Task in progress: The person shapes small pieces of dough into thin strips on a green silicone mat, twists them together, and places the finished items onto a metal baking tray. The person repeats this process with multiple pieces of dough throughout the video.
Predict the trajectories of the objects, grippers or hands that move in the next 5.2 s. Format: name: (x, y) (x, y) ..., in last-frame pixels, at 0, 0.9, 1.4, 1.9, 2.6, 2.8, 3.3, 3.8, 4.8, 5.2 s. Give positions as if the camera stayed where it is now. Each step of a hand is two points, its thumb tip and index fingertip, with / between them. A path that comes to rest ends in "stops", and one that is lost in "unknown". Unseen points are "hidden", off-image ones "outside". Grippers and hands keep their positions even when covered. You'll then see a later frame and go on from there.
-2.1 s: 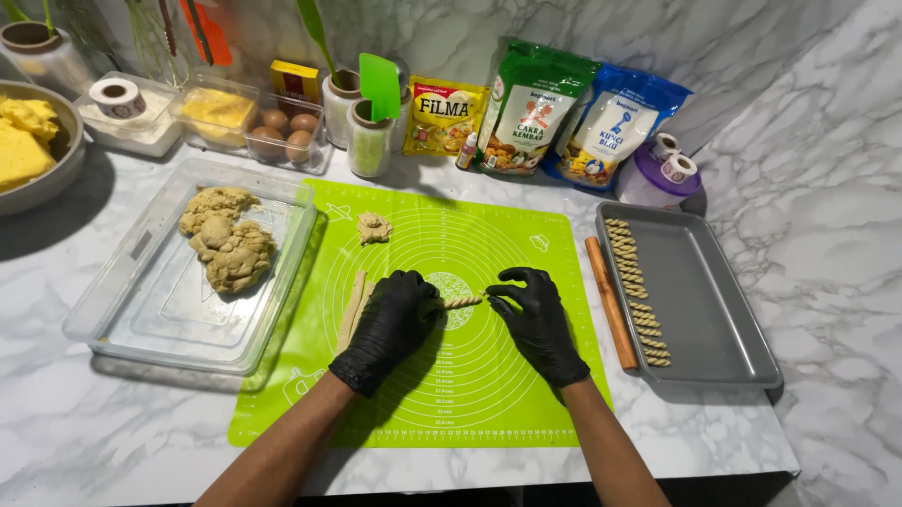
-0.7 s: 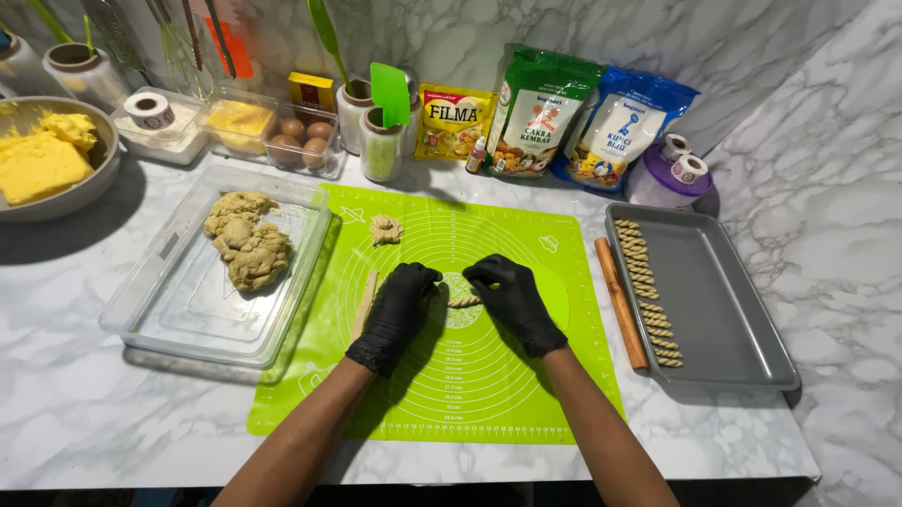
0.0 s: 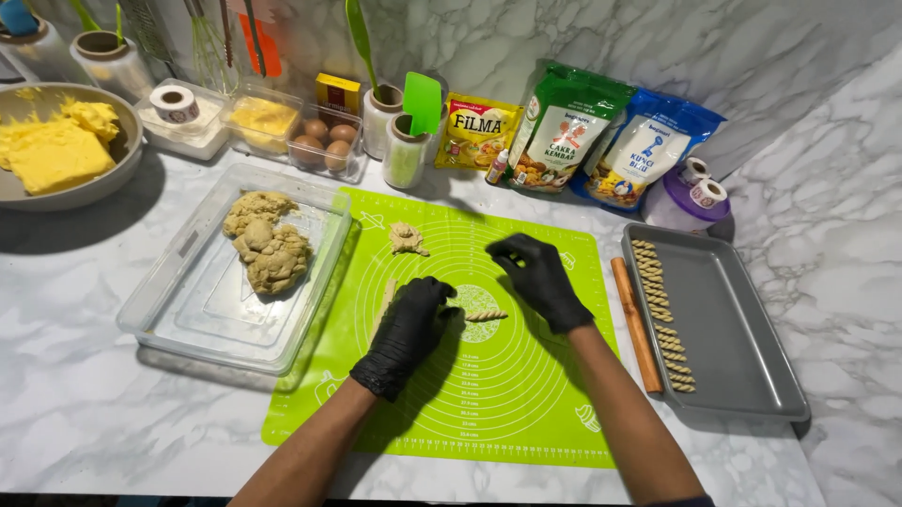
short twisted dough piece: (482, 315) (542, 329) (700, 392) (694, 395) (685, 399) (684, 395) (689, 401) stops
small lump of dough scraps: (407, 239) (407, 239) (407, 239) (407, 239) (407, 239) (407, 239) (407, 239) (407, 239) (391, 222) (393, 230)
left hand: (452, 310)/(451, 297) (515, 336)/(511, 333) (683, 381)/(677, 373) (699, 377)/(681, 365) (657, 342)/(662, 327) (653, 346)/(659, 328) (595, 298)/(616, 281) (392, 239)/(403, 216) (406, 222)/(409, 222) (406, 233)/(401, 226)
right hand: (492, 261)/(486, 254) (569, 327)/(572, 326) (732, 395)/(733, 390) (704, 397)/(711, 396) (676, 393)/(693, 381) (665, 390)/(699, 378) (682, 375)/(698, 367) (576, 327)/(605, 313) (479, 292)/(502, 269) (482, 295)/(501, 271)

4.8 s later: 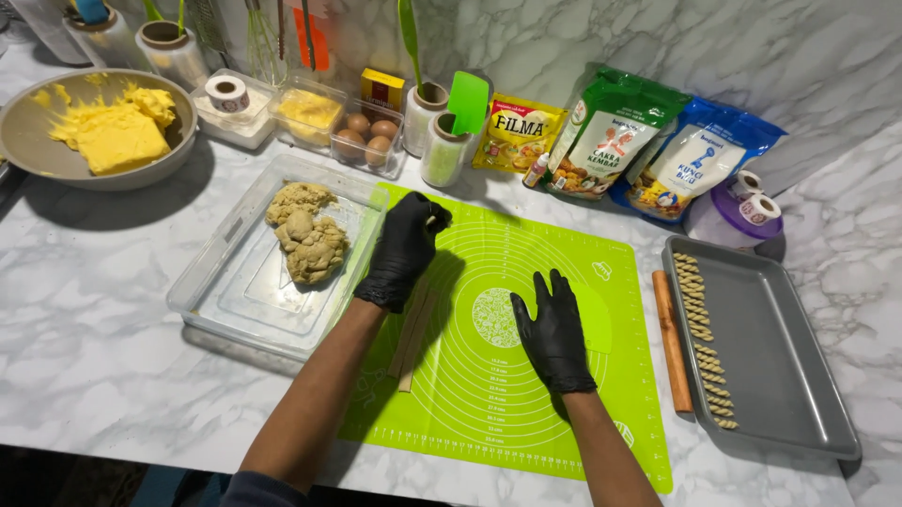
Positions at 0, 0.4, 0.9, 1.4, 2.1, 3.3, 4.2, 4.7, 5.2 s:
long dough strip: (416, 342) (416, 342) (414, 341) (416, 344) (487, 326) (518, 311) (521, 313) (507, 322) (515, 319)
small lump of dough scraps: (428, 220) (430, 229) (432, 240) stops
left hand: (443, 221)/(446, 221) (441, 232)/(435, 224) (450, 289)/(440, 248) (451, 285)/(442, 261) (494, 263)/(504, 251) (479, 300)/(477, 299) (477, 305)/(480, 303) (473, 307)/(476, 299) (474, 296)/(472, 291)
right hand: (512, 296)/(537, 274) (515, 299)/(536, 276) (555, 303)/(545, 276) (573, 298)/(571, 281) (507, 311)/(465, 320) (554, 322)/(553, 310) (558, 319)/(552, 304) (536, 319)/(537, 306) (476, 309)/(476, 307)

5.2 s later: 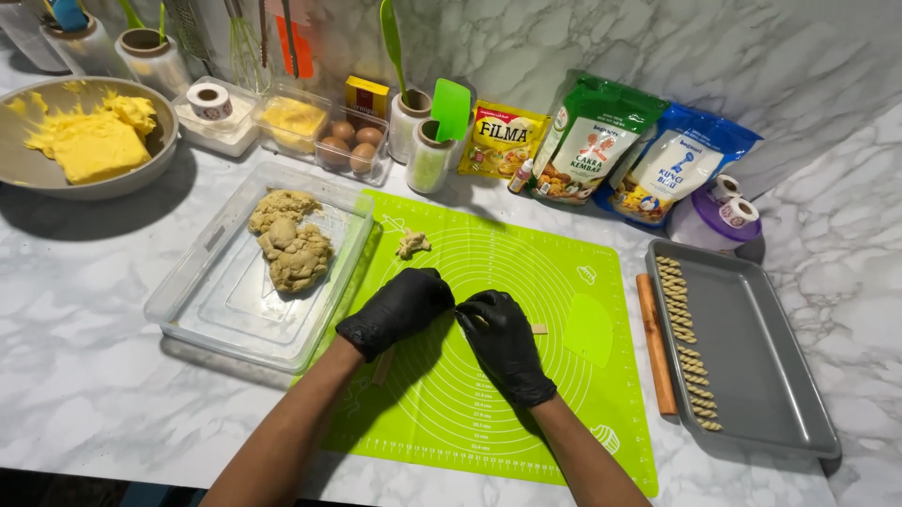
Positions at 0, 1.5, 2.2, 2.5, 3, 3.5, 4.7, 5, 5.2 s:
left hand: (456, 300)/(455, 295) (464, 323)/(458, 316) (463, 332)/(459, 315) (474, 340)/(471, 321) (494, 343)/(492, 320) (508, 349)/(512, 325) (538, 380)/(549, 334) (542, 388)/(553, 332) (542, 392)/(552, 334)
right hand: (459, 313)/(458, 310) (477, 322)/(476, 316) (492, 329)/(490, 323) (495, 333)/(494, 315) (509, 330)/(509, 320) (523, 334)/(522, 327) (554, 341)/(548, 333) stops

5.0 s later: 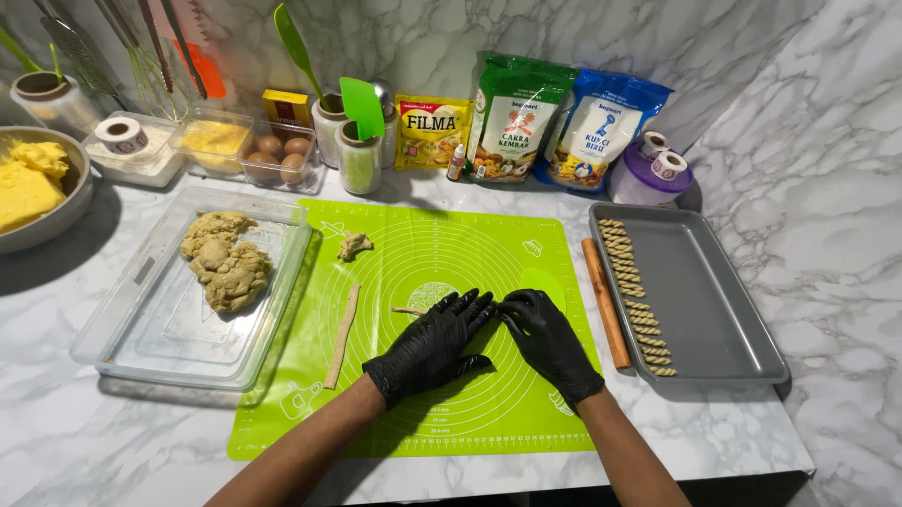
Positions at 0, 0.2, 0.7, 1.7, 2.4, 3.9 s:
left hand: (493, 364)/(497, 307) (493, 367)/(496, 310) (495, 370)/(499, 308) (462, 369)/(459, 303) (419, 316)/(412, 321) (454, 360)/(453, 306)
right hand: (501, 317)/(499, 308) (509, 320)/(504, 314) (496, 340)/(497, 312) (449, 345)/(461, 299) (493, 318)/(493, 304) (455, 347)/(456, 304)

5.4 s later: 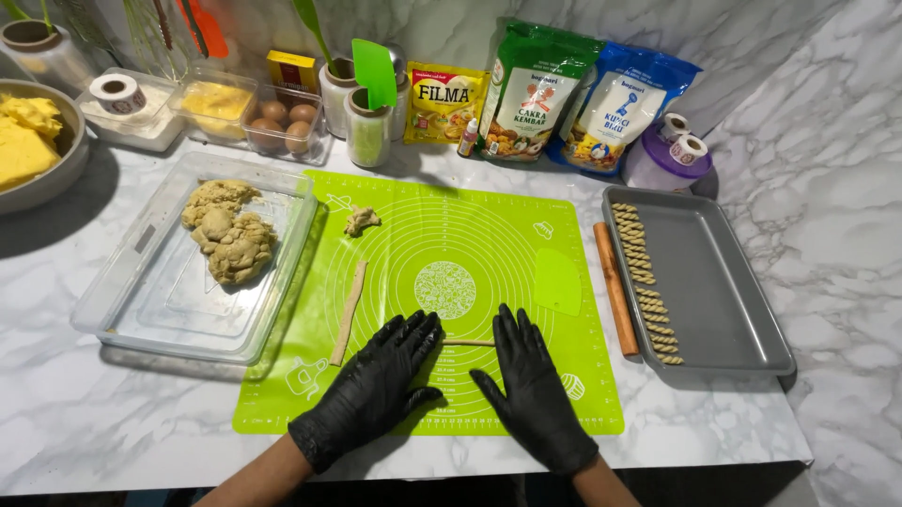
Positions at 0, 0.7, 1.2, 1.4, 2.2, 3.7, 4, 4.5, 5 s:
long dough strip: (465, 342) (457, 361) (449, 285) (450, 285) (461, 316) (469, 289) (457, 302) (445, 319) (449, 342)
green plastic dough scraper: (557, 280) (557, 280) (553, 275) (552, 265) stops
left hand: (441, 394)/(442, 332) (390, 332)/(387, 334) (399, 286)/(383, 280) (399, 292)/(401, 267) (450, 370)/(437, 300) (383, 289)/(409, 257) stops
right hand: (470, 374)/(493, 314) (521, 359)/(522, 343) (537, 299)/(551, 258) (545, 290)/(548, 255) (474, 343)/(492, 286) (506, 316)/(526, 273) (475, 397)/(498, 338) (448, 426)/(480, 360) (451, 409)/(500, 356)

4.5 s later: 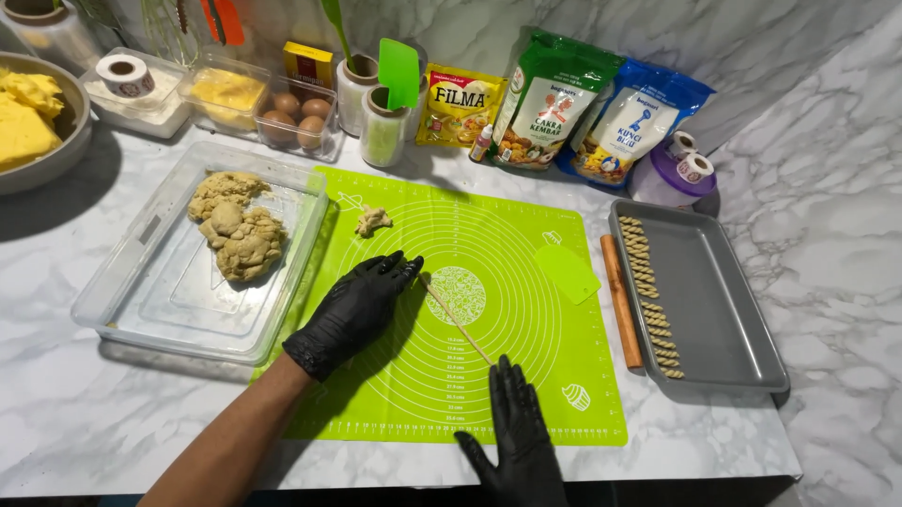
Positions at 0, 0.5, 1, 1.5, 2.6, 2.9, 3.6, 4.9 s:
long dough strip: (459, 327) (461, 349) (441, 348) (441, 344) (491, 361) (500, 363) (522, 333) (472, 332)
left hand: (385, 293)/(420, 262) (389, 292)/(423, 262) (406, 287)/(419, 282) (405, 278)/(410, 268) (489, 340)/(527, 320) (505, 343)/(531, 329) (537, 311)/(545, 297) (437, 330)/(435, 327)
right hand: (460, 435)/(494, 370) (462, 417)/(514, 366) (420, 453)/(451, 397) (455, 429)/(466, 404) (519, 351)/(521, 342) (520, 349)/(523, 338) (490, 348)/(531, 300) (502, 363)/(505, 324)

